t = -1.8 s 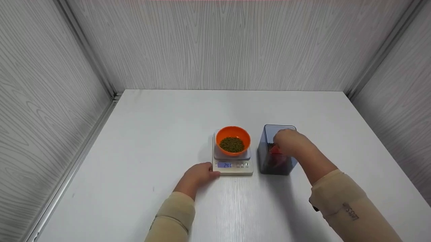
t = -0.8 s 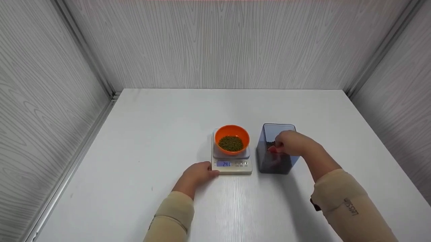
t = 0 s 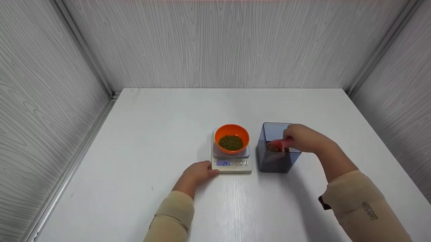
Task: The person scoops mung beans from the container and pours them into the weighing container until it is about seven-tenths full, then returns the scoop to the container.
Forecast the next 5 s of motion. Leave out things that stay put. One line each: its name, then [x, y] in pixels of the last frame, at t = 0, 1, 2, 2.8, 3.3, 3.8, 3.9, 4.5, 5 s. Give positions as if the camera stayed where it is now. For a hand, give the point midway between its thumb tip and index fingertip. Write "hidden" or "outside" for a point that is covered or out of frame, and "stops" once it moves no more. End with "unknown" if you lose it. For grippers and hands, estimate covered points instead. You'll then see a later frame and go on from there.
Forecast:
red plastic scoop: [277, 145] [284, 144] [288, 144] [290, 143] [288, 136] [275, 131] [272, 130] [261, 129] [258, 130]
right hand: [282, 141] [292, 141] [298, 142] [298, 143] [296, 137] [284, 131] [281, 130] [269, 129] [266, 130]

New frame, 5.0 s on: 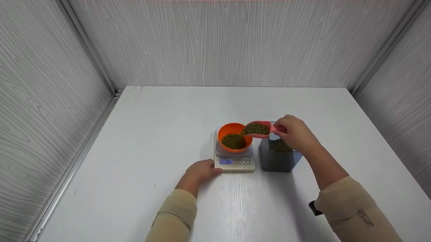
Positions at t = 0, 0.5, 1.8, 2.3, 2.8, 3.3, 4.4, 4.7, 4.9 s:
red plastic scoop: [262, 129] [262, 129] [257, 130] [254, 130] [251, 129] [254, 129] [268, 121] [283, 121] [290, 125]
right hand: [270, 128] [271, 128] [264, 127] [262, 127] [258, 126] [262, 125] [279, 119] [294, 117] [301, 120]

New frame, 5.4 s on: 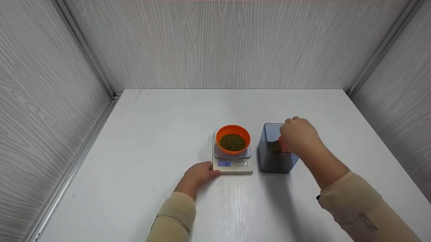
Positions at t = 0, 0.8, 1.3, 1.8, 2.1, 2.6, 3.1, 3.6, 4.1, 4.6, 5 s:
red plastic scoop: [281, 143] [277, 149] [281, 151] [282, 150] [282, 150] [279, 149] [277, 147] [276, 147] [275, 147] [276, 146] [279, 145]
right hand: [287, 134] [282, 142] [284, 146] [282, 149] [285, 143] [282, 143] [280, 144] [279, 144] [277, 144] [279, 143] [282, 141]

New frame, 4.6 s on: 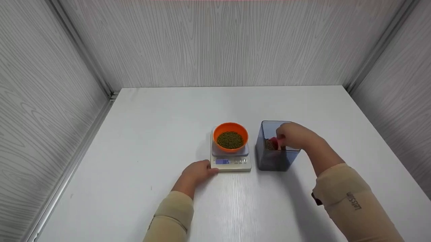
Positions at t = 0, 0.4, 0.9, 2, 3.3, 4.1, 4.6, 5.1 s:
red plastic scoop: [274, 143] [276, 142] [281, 142] [286, 140] [288, 139] [274, 129] [263, 129] [260, 130]
right hand: [276, 140] [280, 138] [287, 137] [295, 137] [295, 139] [282, 129] [270, 128] [267, 128]

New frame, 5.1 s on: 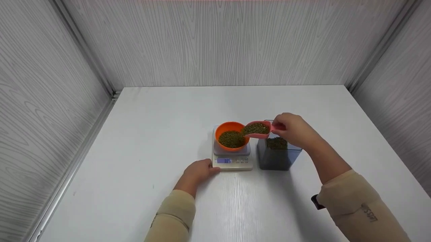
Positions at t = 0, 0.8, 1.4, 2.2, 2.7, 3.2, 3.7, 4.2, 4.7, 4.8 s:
red plastic scoop: [262, 129] [261, 127] [260, 126] [255, 124] [251, 124] [248, 123] [246, 124] [248, 128] [252, 130] [252, 130]
right hand: [269, 127] [268, 124] [267, 123] [261, 121] [258, 121] [255, 121] [253, 121] [256, 125] [260, 124] [261, 124]

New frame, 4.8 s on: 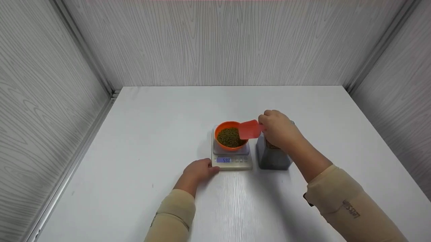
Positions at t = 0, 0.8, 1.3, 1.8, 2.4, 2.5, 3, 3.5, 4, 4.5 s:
red plastic scoop: [251, 129] [282, 120] [284, 140] [280, 149] [279, 149] [278, 150] [274, 147] [274, 146] [274, 142] [277, 141]
right hand: [260, 123] [293, 116] [291, 134] [282, 139] [282, 141] [281, 142] [277, 143] [277, 143] [277, 139] [282, 138]

